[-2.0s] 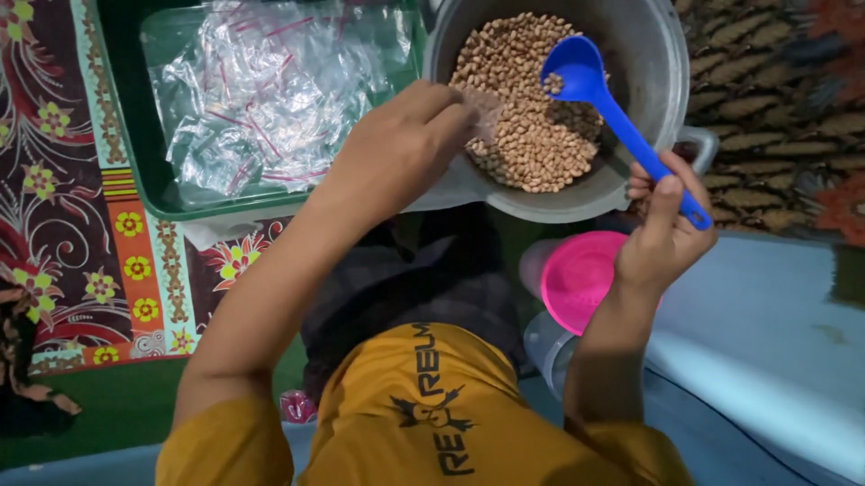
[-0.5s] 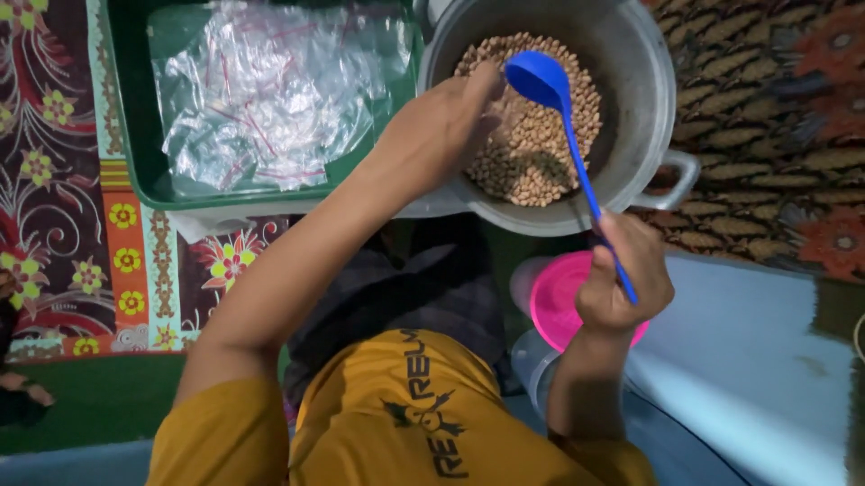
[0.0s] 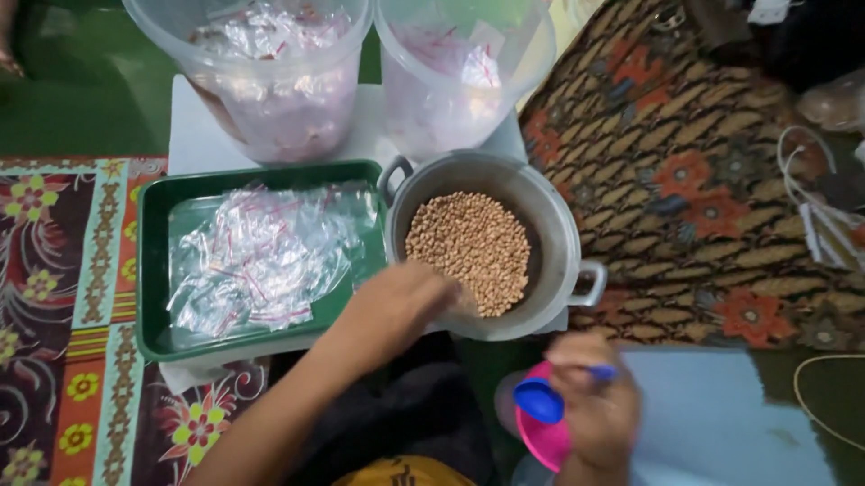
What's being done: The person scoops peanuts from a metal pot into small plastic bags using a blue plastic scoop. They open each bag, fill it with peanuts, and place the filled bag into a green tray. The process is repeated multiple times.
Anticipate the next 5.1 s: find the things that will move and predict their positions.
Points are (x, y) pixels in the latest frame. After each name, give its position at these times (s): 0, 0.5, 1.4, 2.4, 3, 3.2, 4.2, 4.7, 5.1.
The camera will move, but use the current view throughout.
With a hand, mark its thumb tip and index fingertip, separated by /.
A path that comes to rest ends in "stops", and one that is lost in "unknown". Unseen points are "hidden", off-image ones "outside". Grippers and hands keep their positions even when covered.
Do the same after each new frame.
blue plastic scoop: (557, 392) (496, 369) (476, 369) (461, 381) (439, 382) (427, 389) (438, 388) (428, 382) (428, 386)
small clear zip bag: (457, 300) (446, 335) (412, 355) hidden hidden hidden hidden hidden hidden
small clear zip bag: hidden hidden hidden (269, 273) (322, 313) (357, 339) (381, 371) (393, 365) (377, 365)
left hand: (445, 303)/(455, 294) (444, 359)/(444, 351) (408, 355)/(410, 355) (265, 263)/(272, 261) (311, 291)/(326, 291) (339, 322)/(352, 323) (363, 371)/(365, 357) (373, 374)/(375, 371) (383, 387)/(378, 384)
right hand: (554, 369)/(553, 363) (453, 354)/(451, 354) (440, 373)/(439, 362) (429, 390)/(428, 386) (401, 392)/(401, 355) (386, 380)/(393, 341) (390, 384)/(408, 387) (384, 383)/(387, 370) (381, 386)/(385, 374)

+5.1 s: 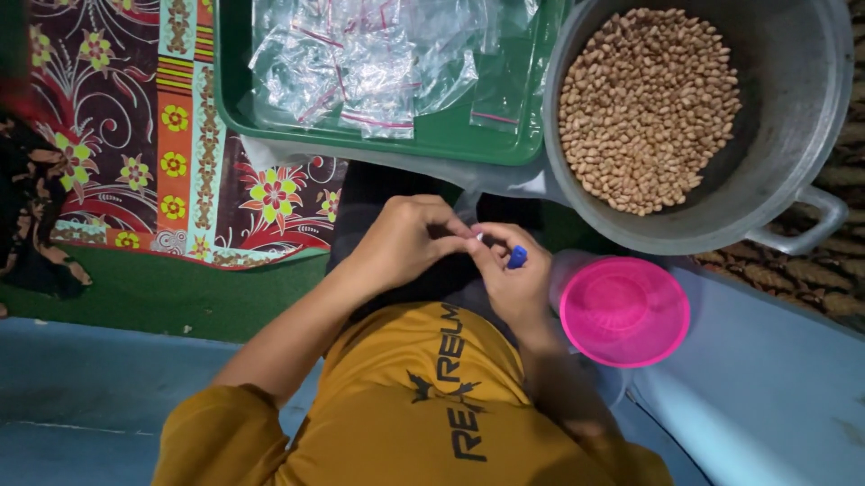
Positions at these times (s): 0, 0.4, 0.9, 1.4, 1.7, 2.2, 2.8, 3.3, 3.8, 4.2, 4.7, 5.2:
blue plastic scoop: (518, 258) (543, 275) (603, 310) (687, 137) (684, 141) (729, 146) (733, 151) (751, 156) (745, 153) (693, 145) (733, 147) (745, 149)
small clear zip bag: (470, 216) (473, 234) (465, 213) (460, 185) (465, 182) (593, 119) (599, 112) stops
left hand: (471, 244)/(467, 238) (457, 252)/(470, 252) (449, 223)/(447, 219) (449, 191)/(448, 182) (453, 188)/(456, 177) (580, 121)/(578, 110) (581, 115)/(587, 107) (600, 100)/(596, 98) (590, 104)/(628, 70) (578, 107)/(619, 75) (585, 111)/(616, 78) (578, 112)/(613, 79)
right hand: (466, 238)/(474, 228) (488, 247)/(492, 254) (609, 335)/(596, 281) (702, 194)/(703, 174) (734, 199)/(722, 179) (778, 228)/(768, 203) (772, 237)/(767, 212) (789, 252)/(787, 226) (793, 253)/(787, 224) (709, 205)/(711, 185) (781, 231)/(775, 206) (778, 234)/(777, 209)

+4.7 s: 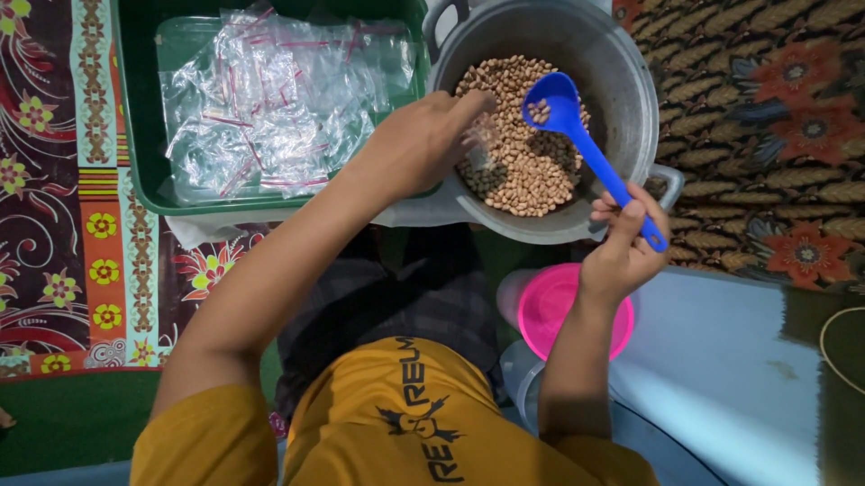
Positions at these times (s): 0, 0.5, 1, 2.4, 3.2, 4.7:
blue plastic scoop: (587, 149) (596, 149) (594, 150) (567, 293) (532, 281) (453, 303)
small clear zip bag: (480, 140) (479, 141) (480, 140) (519, 232) (484, 156) hidden
left hand: (469, 143)/(481, 113) (464, 145)/(480, 114) (461, 145)/(481, 113) (510, 241)/(504, 225) (463, 143)/(457, 138) (400, 226)/(413, 223)
right hand: (638, 204)/(633, 187) (638, 207)/(634, 189) (643, 210)/(637, 193) (532, 256)/(558, 229) (493, 244)/(522, 219) (415, 295)/(436, 231)

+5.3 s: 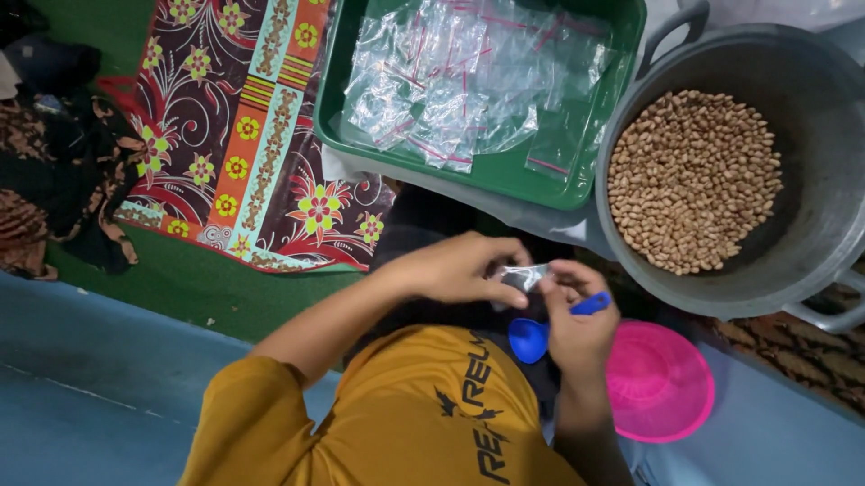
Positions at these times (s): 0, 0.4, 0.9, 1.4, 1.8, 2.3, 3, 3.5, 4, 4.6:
blue plastic scoop: (557, 321) (585, 303) (560, 299) (560, 299) (571, 322) (581, 337) (772, 241) (737, 214) (768, 224) (776, 233)
small clear zip bag: (522, 279) (522, 265) (518, 279) (515, 260) (519, 277) (510, 311) (515, 214) (539, 181) (612, 151) (614, 160)
left hand: (527, 304)/(523, 272) (505, 258)/(502, 246) (512, 286)/(511, 281) (522, 288)/(517, 283) (510, 279)/(511, 280) (491, 335)/(485, 332) (494, 223)/(491, 216) (513, 212)/(522, 198) (601, 166)/(586, 162) (605, 174)/(595, 167)
right hand: (544, 278)/(557, 263) (543, 272)/(552, 263) (519, 280)/(523, 275) (513, 283)/(523, 279) (527, 284)/(533, 288) (521, 313)/(530, 318) (832, 299)/(814, 283) (789, 280)/(779, 255) (816, 299)/(809, 274) (813, 306)/(810, 282)

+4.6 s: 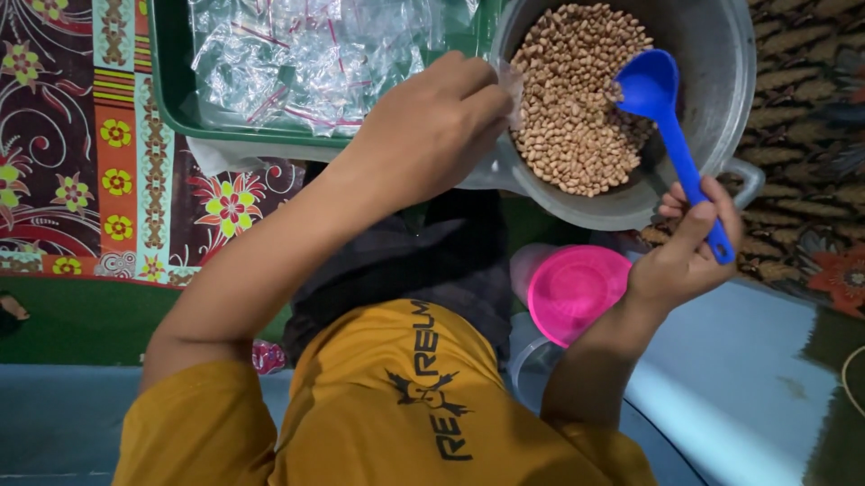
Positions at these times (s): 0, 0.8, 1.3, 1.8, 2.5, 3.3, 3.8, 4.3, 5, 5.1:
blue plastic scoop: (673, 142) (656, 134) (645, 149) (604, 288) (575, 275) (583, 273) (549, 268) (518, 249) (496, 272) (493, 272)
small clear zip bag: (510, 97) (538, 86) (544, 81) (578, 219) (526, 224) hidden hidden hidden hidden hidden
small clear zip bag: hidden hidden hidden hidden hidden hidden (402, 16) (471, 198) (427, 228) (420, 230)
left hand: (504, 114)/(493, 109) (529, 104)/(535, 64) (536, 105)/(545, 66) (564, 231)/(558, 223) (525, 233)/(520, 227) (426, 23)/outside (400, 5)/(409, 12) (473, 150)/(470, 170) (364, 88)/(371, 65) (358, 69)/(363, 47)
right hand: (712, 205)/(708, 182) (705, 249)/(707, 214) (666, 297)/(671, 261) (580, 250)/(609, 223) (533, 226)/(534, 231) (539, 241)/(544, 238) (506, 247)/(508, 241) (459, 244)/(493, 198) (456, 243)/(459, 236) (452, 244)/(456, 240)

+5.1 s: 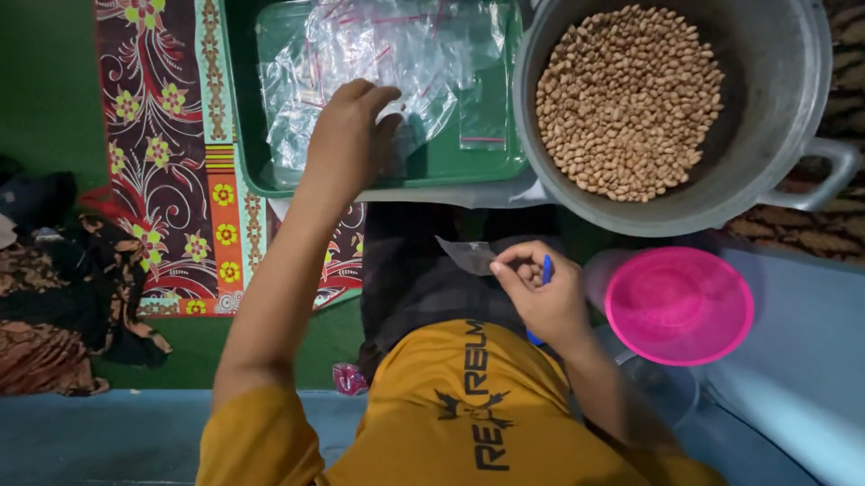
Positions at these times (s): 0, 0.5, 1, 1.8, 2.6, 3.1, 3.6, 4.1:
blue plastic scoop: (543, 289) (546, 283) (545, 286) (559, 293) (549, 280) (542, 280) (540, 268) (735, 203)
small clear zip bag: (466, 255) (475, 254) (473, 261) (498, 238) (489, 244) (503, 246) (506, 269) (472, 205)
left hand: (396, 118)/(398, 99) (404, 96)/(411, 89) unknown
right hand: (499, 266)/(502, 262) (502, 264)/(505, 268) (502, 274)/(503, 268) (524, 254)/(534, 250) (496, 271)/(508, 264) (510, 264)/(507, 258) (516, 275)/(515, 268) outside/(825, 213)

